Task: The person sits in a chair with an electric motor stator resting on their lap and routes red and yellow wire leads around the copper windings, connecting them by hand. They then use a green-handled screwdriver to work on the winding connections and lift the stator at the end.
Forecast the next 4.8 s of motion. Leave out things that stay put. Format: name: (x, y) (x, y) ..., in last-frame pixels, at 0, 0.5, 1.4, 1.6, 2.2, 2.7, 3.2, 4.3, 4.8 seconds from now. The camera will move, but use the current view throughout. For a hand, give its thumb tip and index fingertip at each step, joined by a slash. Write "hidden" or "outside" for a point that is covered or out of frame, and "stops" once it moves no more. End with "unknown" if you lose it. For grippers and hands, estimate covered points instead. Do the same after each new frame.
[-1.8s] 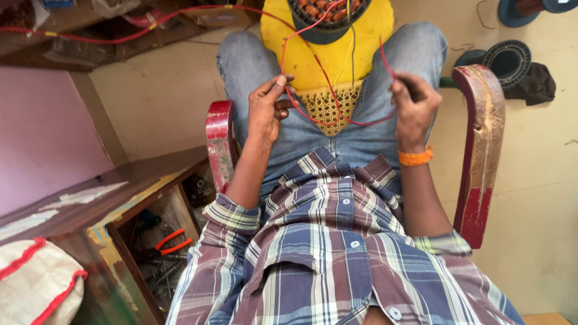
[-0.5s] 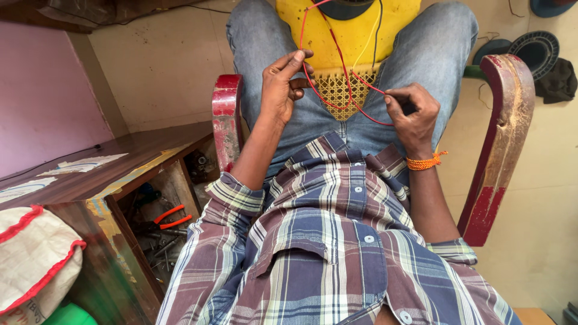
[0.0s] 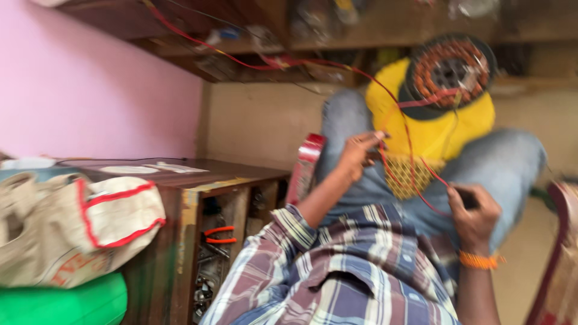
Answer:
red two-lead test cable: (411, 153) (403, 147) (408, 170) (408, 170) (409, 161) (413, 152) (412, 151) (404, 152) (407, 149)
left hand: (381, 134)/(387, 136) (371, 139)/(375, 141) (369, 133)/(375, 135) stops
right hand: (451, 189)/(454, 190) (446, 190)/(451, 191) (451, 203)/(455, 206) (451, 203)/(454, 205) (459, 200)/(463, 202) (478, 213)/(483, 214) (503, 145)/(505, 144) (473, 142)/(474, 141) (476, 144)/(476, 142)

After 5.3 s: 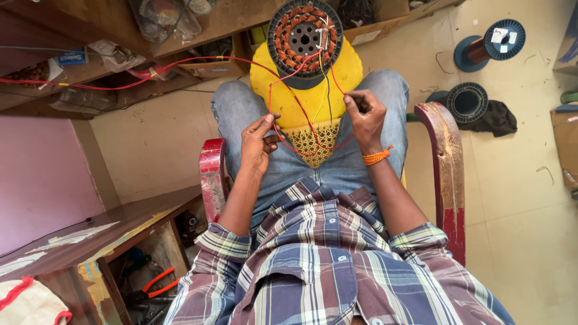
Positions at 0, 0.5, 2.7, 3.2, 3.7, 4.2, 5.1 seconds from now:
red two-lead test cable: (305, 116) (301, 115) (170, 80) (170, 80) (170, 80) (229, 94) (231, 112)
left hand: (269, 116)/(277, 116) (289, 129)/(297, 129) unknown
right hand: (348, 96)/(349, 95) (367, 111)/(368, 103) unknown

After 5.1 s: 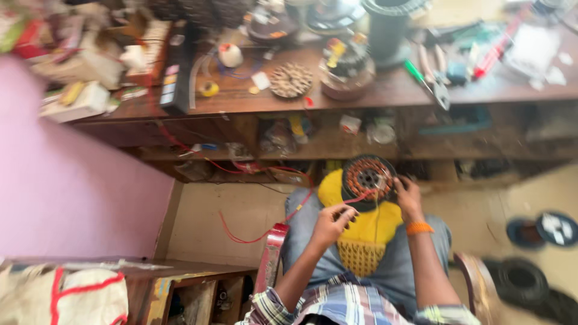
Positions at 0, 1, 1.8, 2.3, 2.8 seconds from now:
left hand: (349, 211)/(353, 214) (362, 192)/(363, 189) (408, 96)/(406, 85) (415, 102)/(416, 88) (353, 185)/(341, 163)
right hand: (394, 173)/(393, 170) (460, 230)/(454, 225) (523, 26)/(542, 3) unknown

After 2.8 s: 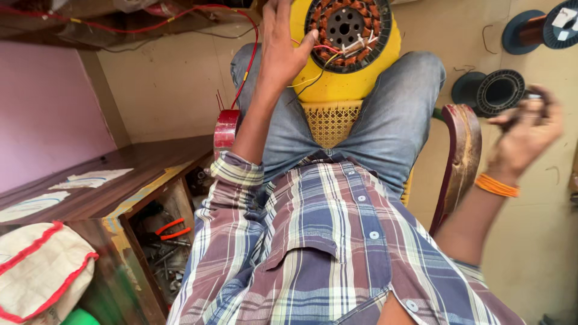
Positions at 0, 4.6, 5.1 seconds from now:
copper-wound motor stator with leads: (344, 28) (345, 43) (336, 40)
left hand: (316, 29)/outside (325, 37)/(338, 19) (337, 78)/(333, 65)
right hand: (536, 91)/(533, 84) (347, 79)/(349, 72) (343, 75)/(345, 71)

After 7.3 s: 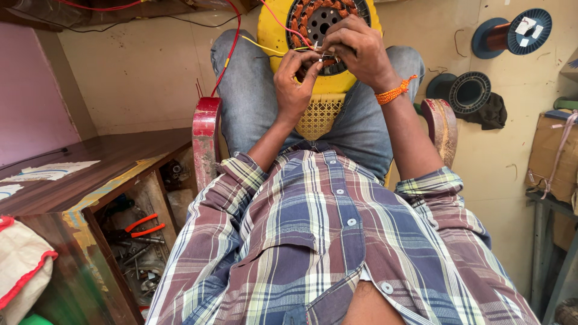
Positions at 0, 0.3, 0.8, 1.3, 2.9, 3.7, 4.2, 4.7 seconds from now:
copper-wound motor stator with leads: (323, 26) (324, 26) (325, 25) (325, 22) (327, 41) (325, 42) hidden hidden
left hand: (319, 64)/(318, 57) (320, 63)/(317, 56) (319, 59)/(317, 51) (321, 54)/(317, 49) (324, 37)/(321, 30) (328, 39)/(324, 32) unknown
right hand: (330, 48)/(328, 44) (328, 51)/(328, 47) (326, 65)/(325, 54) (328, 61)/(322, 47) (329, 34)/(333, 27) (325, 33)/(332, 28) unknown

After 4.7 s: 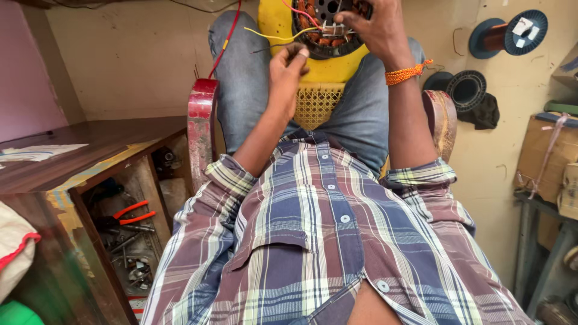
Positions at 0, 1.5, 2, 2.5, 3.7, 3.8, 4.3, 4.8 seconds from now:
metal scissors: hidden hidden hidden hidden outside outside outside (507, 68)
left hand: (312, 52)/(305, 44) (329, 27)/(294, 7) (330, 22)/(294, 6) (324, 27)/(292, 13) (242, 66)/(243, 61) (243, 66)/(242, 60) (295, 80)/(297, 71) (302, 30)/(302, 22)

